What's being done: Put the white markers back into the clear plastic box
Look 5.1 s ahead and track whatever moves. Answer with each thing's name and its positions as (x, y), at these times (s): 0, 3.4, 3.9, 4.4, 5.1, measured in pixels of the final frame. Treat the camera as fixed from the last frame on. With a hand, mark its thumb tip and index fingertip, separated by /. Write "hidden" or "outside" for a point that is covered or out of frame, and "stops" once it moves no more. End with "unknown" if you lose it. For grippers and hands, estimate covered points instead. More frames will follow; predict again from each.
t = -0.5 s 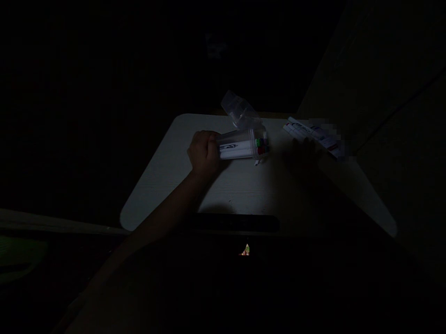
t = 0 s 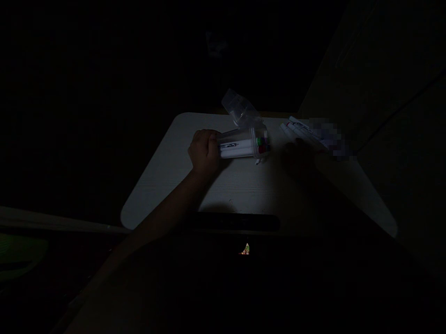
white marker with yellow cap: (291, 135) (291, 126) (277, 132) (248, 136) (248, 136)
right hand: (284, 153)/(284, 151) (323, 116)/(326, 105) (302, 129)/(302, 121) (302, 132)/(300, 123) (290, 153)/(295, 144)

